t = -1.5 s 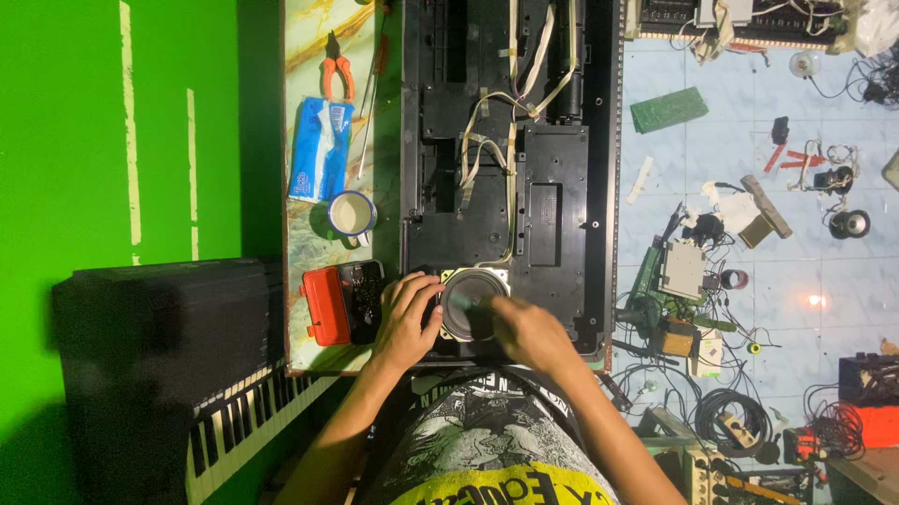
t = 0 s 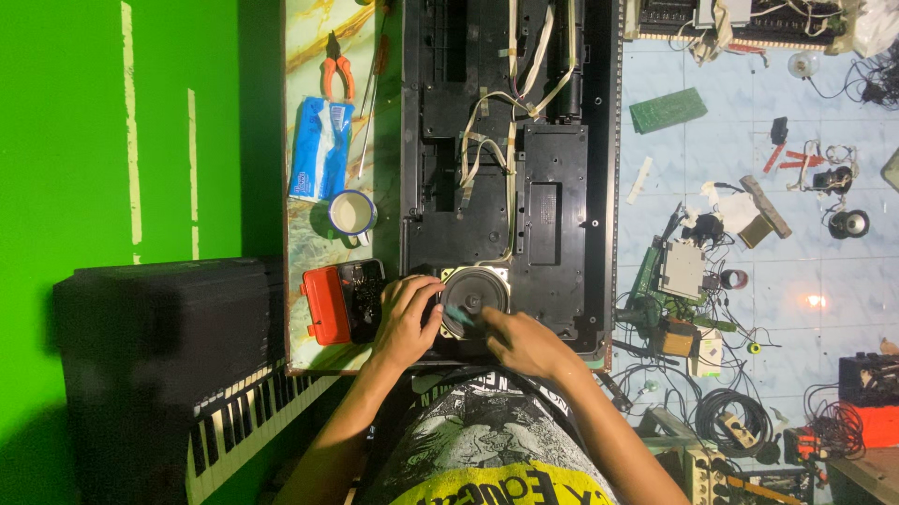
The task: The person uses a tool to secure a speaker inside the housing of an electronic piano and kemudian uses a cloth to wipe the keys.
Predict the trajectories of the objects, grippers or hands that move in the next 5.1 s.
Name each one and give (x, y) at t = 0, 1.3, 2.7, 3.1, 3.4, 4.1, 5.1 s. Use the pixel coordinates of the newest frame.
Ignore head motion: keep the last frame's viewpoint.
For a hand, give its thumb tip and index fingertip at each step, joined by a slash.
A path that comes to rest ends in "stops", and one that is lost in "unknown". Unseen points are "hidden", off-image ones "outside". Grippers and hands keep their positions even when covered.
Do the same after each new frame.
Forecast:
teal toothbrush: (466, 318) (512, 323) (506, 282) (498, 281) (480, 285) (488, 313) (482, 337)
right hand: (493, 340)/(483, 313) (542, 338)/(532, 311) (535, 304)/(535, 291) (527, 299)/(529, 293) (510, 308)/(504, 293) (521, 333)/(519, 321) (511, 347)/(507, 337)

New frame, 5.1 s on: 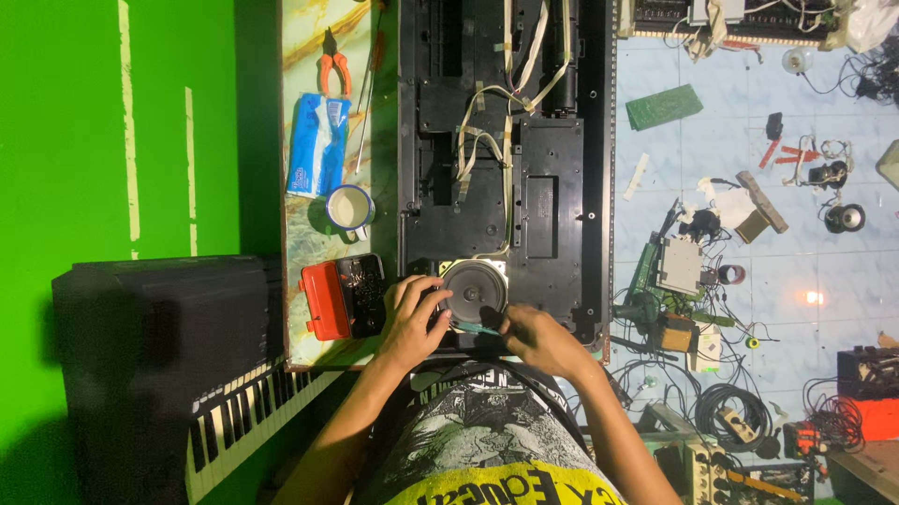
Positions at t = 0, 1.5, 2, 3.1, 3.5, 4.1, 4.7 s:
teal toothbrush: (480, 330) (484, 313) (491, 301) (505, 241) (517, 210) (516, 181) (470, 219)
left hand: (448, 313)/(449, 294) (449, 326)/(450, 311) (432, 309)/(432, 293) (461, 235)/(464, 226) (462, 235)/(466, 227) (468, 222)/(470, 211) (440, 220)/(440, 210)
right hand: (509, 340)/(506, 330) (512, 336)/(508, 325) (521, 329)/(512, 314) (542, 241)/(539, 233) (557, 212)/(556, 208) (548, 182)/(551, 180) (505, 216)/(505, 211)

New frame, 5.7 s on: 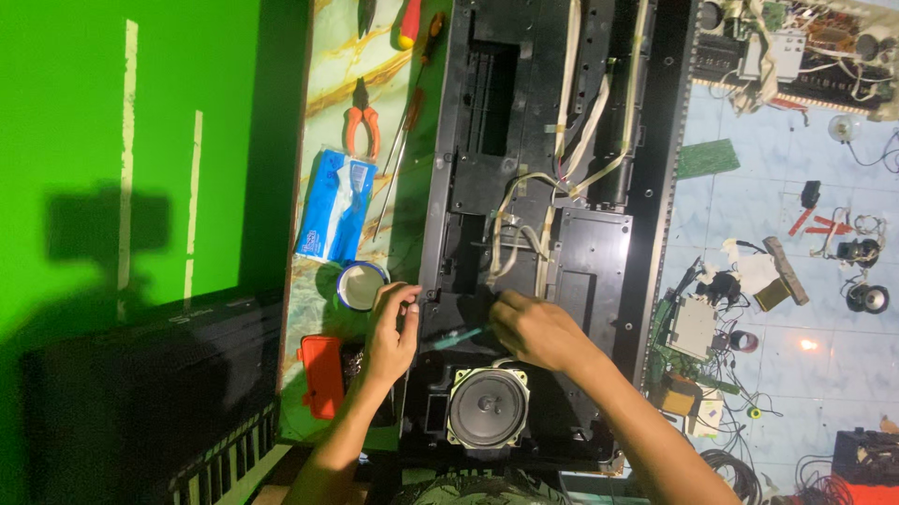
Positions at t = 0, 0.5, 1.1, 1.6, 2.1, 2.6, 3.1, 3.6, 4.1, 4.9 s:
teal toothbrush: (458, 337) (449, 337) (434, 348) (426, 354) (440, 297) (441, 299) (451, 281) (467, 218) (454, 278) (448, 267)
left hand: (415, 305)/(418, 287) (413, 317)/(418, 301) (408, 316)/(416, 302) (410, 317)/(418, 302) (414, 319)/(418, 303) (410, 305)/(417, 289) (413, 290)/(418, 274) (420, 289)/(423, 272) (417, 287)/(422, 269) (420, 270)/(423, 249)
right hand: (500, 332)/(498, 316) (491, 334)/(488, 321) (471, 336)/(466, 328) (460, 336)/(458, 321) (469, 286)/(468, 275) (479, 304)/(478, 285) (485, 299)/(481, 288) (498, 251)/(499, 240) (487, 289)/(479, 276) (476, 293)/(470, 282)

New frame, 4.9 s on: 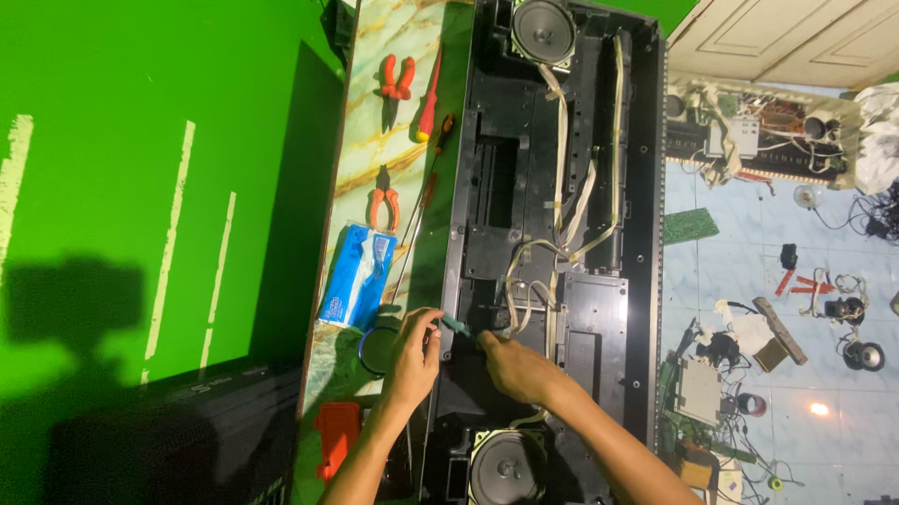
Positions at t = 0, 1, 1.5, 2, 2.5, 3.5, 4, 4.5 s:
teal toothbrush: (462, 330) (463, 286) (465, 265) (463, 266) (466, 259) (466, 268) (467, 327) (480, 252)
left hand: (437, 332)/(440, 312) (434, 317)/(441, 300) (435, 306)/(440, 290) (437, 299)/(441, 281) (438, 290)/(442, 270) (441, 283)/(442, 266) (437, 284)/(440, 266) (442, 306)/(441, 283)
right hand: (489, 354)/(483, 343) (494, 279)/(487, 270) (495, 263)/(491, 252) (491, 263)/(488, 252) (491, 258)/(491, 246) (488, 266)/(487, 258) (490, 320)/(485, 311) (508, 265)/(509, 250)

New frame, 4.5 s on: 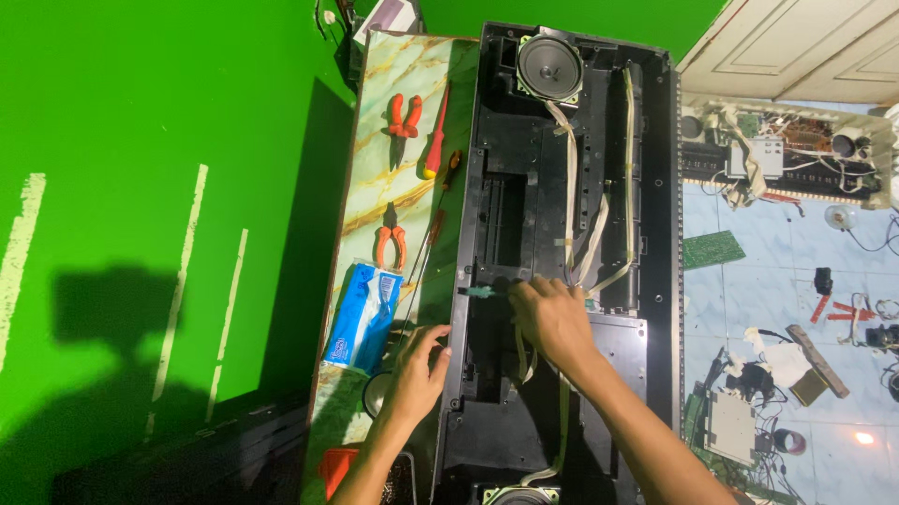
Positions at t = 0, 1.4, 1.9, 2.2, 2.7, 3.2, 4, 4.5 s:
teal toothbrush: (487, 293) (467, 334) (466, 341) (469, 335) (481, 291) (478, 290) (469, 353) (470, 401)
left hand: (448, 350)/(447, 327) (443, 341)/(453, 327) (436, 346)/(449, 325) (437, 343)/(447, 320) (441, 337)/(449, 320) (446, 324)/(453, 305) (440, 343)/(449, 326) (444, 416)/(451, 399)
right hand: (516, 307)/(518, 291) (493, 333)/(492, 321) (495, 336)/(493, 331) (497, 340)/(499, 333) (512, 298)/(510, 292) (503, 298)/(505, 289) (502, 359)/(504, 351) (504, 418)/(493, 402)

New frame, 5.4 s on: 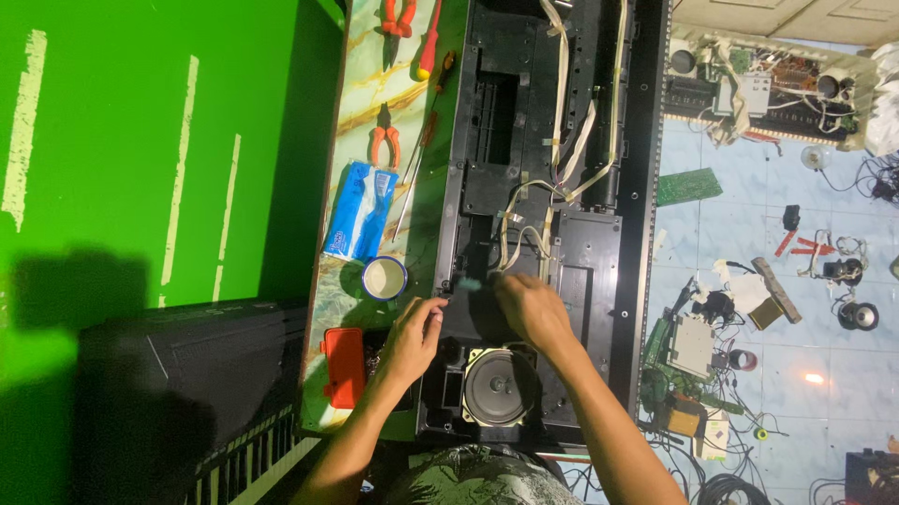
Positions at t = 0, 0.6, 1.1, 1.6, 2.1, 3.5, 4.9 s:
teal toothbrush: (475, 285) (461, 301) (473, 306) (490, 293) (500, 313) (747, 428) (622, 282)
left hand: (440, 316)/(444, 302) (443, 317)/(445, 300) (457, 316)/(456, 297) (462, 323)/(462, 302) (464, 334)/(467, 308) (721, 456)/(732, 428) (625, 339)/(609, 323)
right hand: (501, 293)/(501, 284) (485, 303)/(488, 297) (499, 310)/(500, 301) (512, 310)/(514, 298) (522, 338)/(521, 320) (764, 453)/(771, 441) (658, 281)/(649, 256)

